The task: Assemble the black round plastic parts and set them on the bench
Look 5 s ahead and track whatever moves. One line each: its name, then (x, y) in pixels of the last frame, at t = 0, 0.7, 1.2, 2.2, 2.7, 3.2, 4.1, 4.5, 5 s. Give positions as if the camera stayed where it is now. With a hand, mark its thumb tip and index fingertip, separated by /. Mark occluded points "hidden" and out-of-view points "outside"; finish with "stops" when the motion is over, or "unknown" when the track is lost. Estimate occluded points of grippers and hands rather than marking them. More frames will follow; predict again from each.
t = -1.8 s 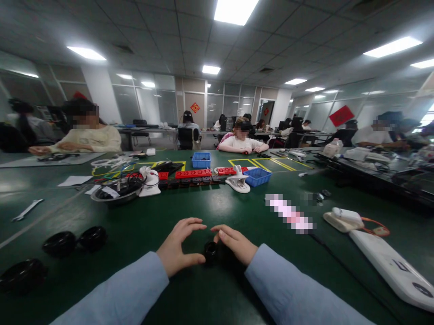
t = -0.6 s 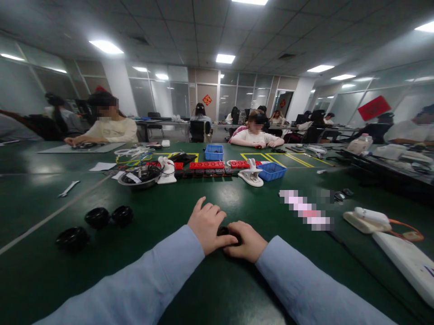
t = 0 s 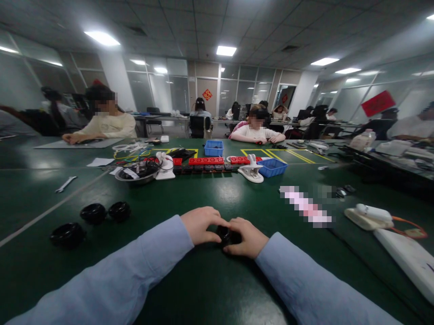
black round plastic part: (228, 238) (227, 236) (227, 238) (227, 230) (221, 237) (212, 236) (213, 246) (210, 243) (219, 251)
left hand: (219, 241)/(231, 227) (228, 231)/(223, 222) (219, 238)/(236, 231) (231, 233)/(228, 215) (214, 244)/(225, 225) (217, 244)/(206, 230) (213, 256)/(214, 238) (218, 254)/(205, 234) (209, 254)/(223, 243)
right hand: (225, 252)/(222, 235) (222, 251)/(228, 240) (225, 250)/(223, 237) (222, 243)/(225, 233) (218, 251)/(219, 233) (208, 248)/(214, 239) (208, 266)/(211, 244) (202, 257)/(211, 243) (214, 277)/(209, 249)

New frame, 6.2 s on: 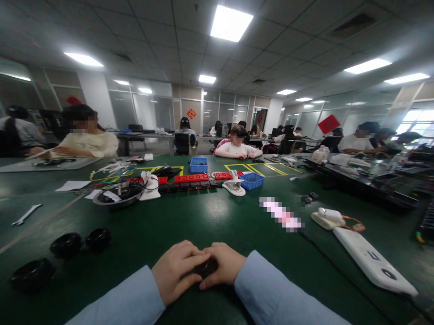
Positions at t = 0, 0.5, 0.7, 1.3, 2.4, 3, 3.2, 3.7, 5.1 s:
black round plastic part: (206, 267) (202, 259) (202, 260) (206, 275) (206, 266) (205, 262) stops
left hand: (198, 273)/(212, 257) (206, 264)/(200, 250) (212, 269)/(200, 251) (198, 279)/(215, 268) (198, 266)/(210, 257) (204, 272)/(203, 259) (209, 269)/(209, 254) (215, 277)/(204, 255) (210, 278)/(211, 251)
right hand: (199, 291)/(198, 267) (197, 275)/(202, 255) (195, 280)/(200, 258) (202, 302)/(203, 272) (200, 292)/(198, 264) (198, 290)/(201, 260) (199, 287)/(200, 261) (197, 287)/(202, 261) (201, 284)/(196, 259)

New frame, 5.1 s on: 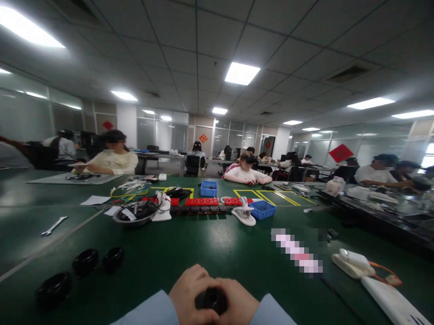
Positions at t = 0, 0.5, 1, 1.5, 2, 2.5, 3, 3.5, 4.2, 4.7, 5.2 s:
black round plastic part: (214, 300) (213, 294) (212, 290) (206, 278) (213, 293) (213, 285) (218, 298) (215, 292) (218, 297) (213, 286) (216, 290)

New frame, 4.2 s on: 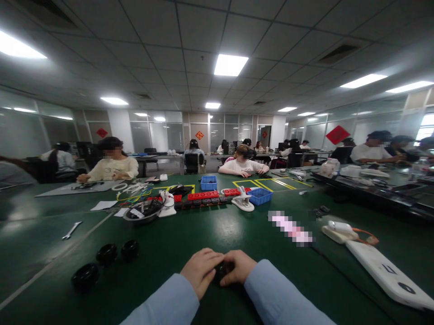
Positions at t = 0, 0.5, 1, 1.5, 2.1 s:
left hand: (214, 269)/(224, 257) (219, 269)/(215, 258) (218, 261)/(213, 252) (216, 275)/(229, 262) (220, 269)/(220, 257)
right hand: (222, 288)/(222, 275) (218, 279)/(218, 266) (219, 284)/(215, 264) (225, 290)/(219, 275) (215, 284)/(219, 267)

